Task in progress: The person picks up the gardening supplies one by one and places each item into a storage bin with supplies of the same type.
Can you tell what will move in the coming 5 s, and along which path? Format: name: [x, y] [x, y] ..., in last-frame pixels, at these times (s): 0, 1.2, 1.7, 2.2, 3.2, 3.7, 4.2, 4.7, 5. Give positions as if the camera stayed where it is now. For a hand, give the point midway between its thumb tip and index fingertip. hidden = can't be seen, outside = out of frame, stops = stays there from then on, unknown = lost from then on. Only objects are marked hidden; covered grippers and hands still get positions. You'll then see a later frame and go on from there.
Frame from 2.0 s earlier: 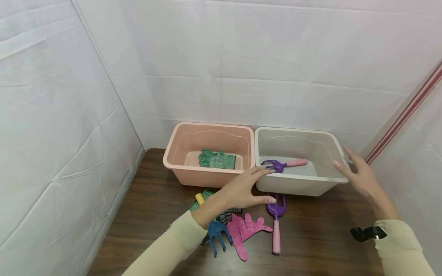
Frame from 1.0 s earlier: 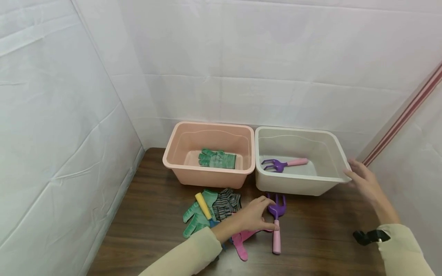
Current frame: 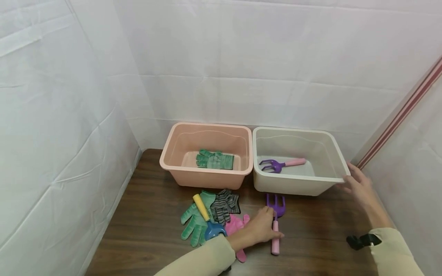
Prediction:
purple hand rake with pink handle: [276, 221] [282, 221] [285, 220] [286, 216] [285, 204] [287, 195] [287, 184] [287, 180] [290, 175]
left hand: [272, 222] [271, 222] [272, 217] [273, 213] [271, 202] [273, 194] [272, 184] [274, 180] [276, 175]

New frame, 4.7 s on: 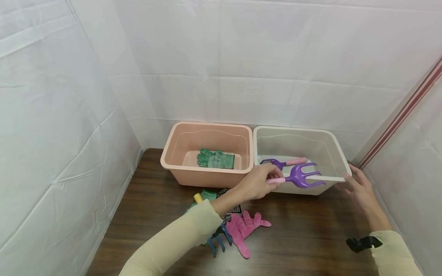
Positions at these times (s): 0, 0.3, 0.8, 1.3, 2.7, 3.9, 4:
purple hand rake with pink handle: [288, 179] [291, 174] [293, 166] [299, 157] [298, 164] hidden hidden
left hand: [274, 179] [277, 175] [279, 166] [286, 158] [284, 164] [287, 162] [288, 161]

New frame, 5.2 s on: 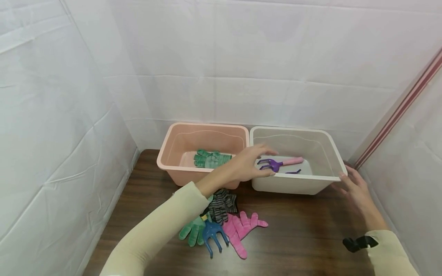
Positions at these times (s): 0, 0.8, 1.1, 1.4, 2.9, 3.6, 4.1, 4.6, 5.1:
left hand: [270, 162] [235, 180] [222, 185] [215, 188] [201, 209] stops

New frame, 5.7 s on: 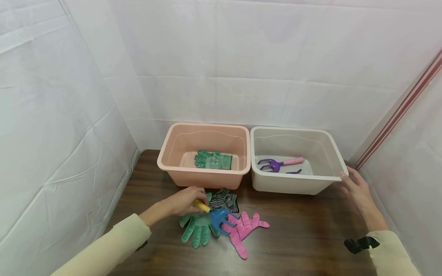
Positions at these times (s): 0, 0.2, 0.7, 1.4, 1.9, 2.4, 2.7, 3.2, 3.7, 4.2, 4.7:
blue hand rake with yellow handle: [211, 212] [214, 212] [221, 207] [235, 203] [241, 202] [248, 199] [253, 196] [262, 189] [268, 184] [273, 176] [280, 165]
left hand: [202, 207] [206, 206] [211, 203] [224, 201] [229, 200] [234, 197] [239, 194] [247, 188] [252, 183] [257, 175] [264, 167]

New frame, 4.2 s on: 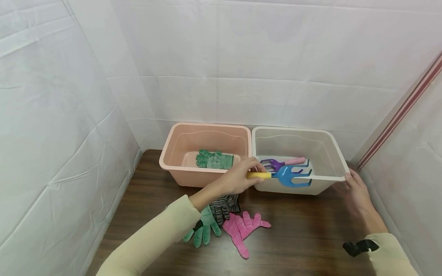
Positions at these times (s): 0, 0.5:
blue hand rake with yellow handle: [274, 176] [282, 165]
left hand: [259, 175] [266, 166]

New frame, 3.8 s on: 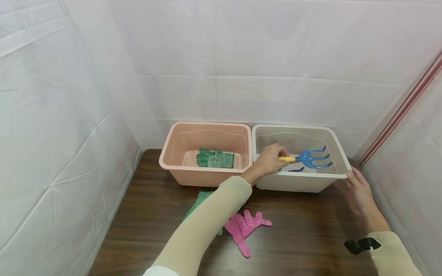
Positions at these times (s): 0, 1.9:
blue hand rake with yellow handle: [298, 159] [291, 170]

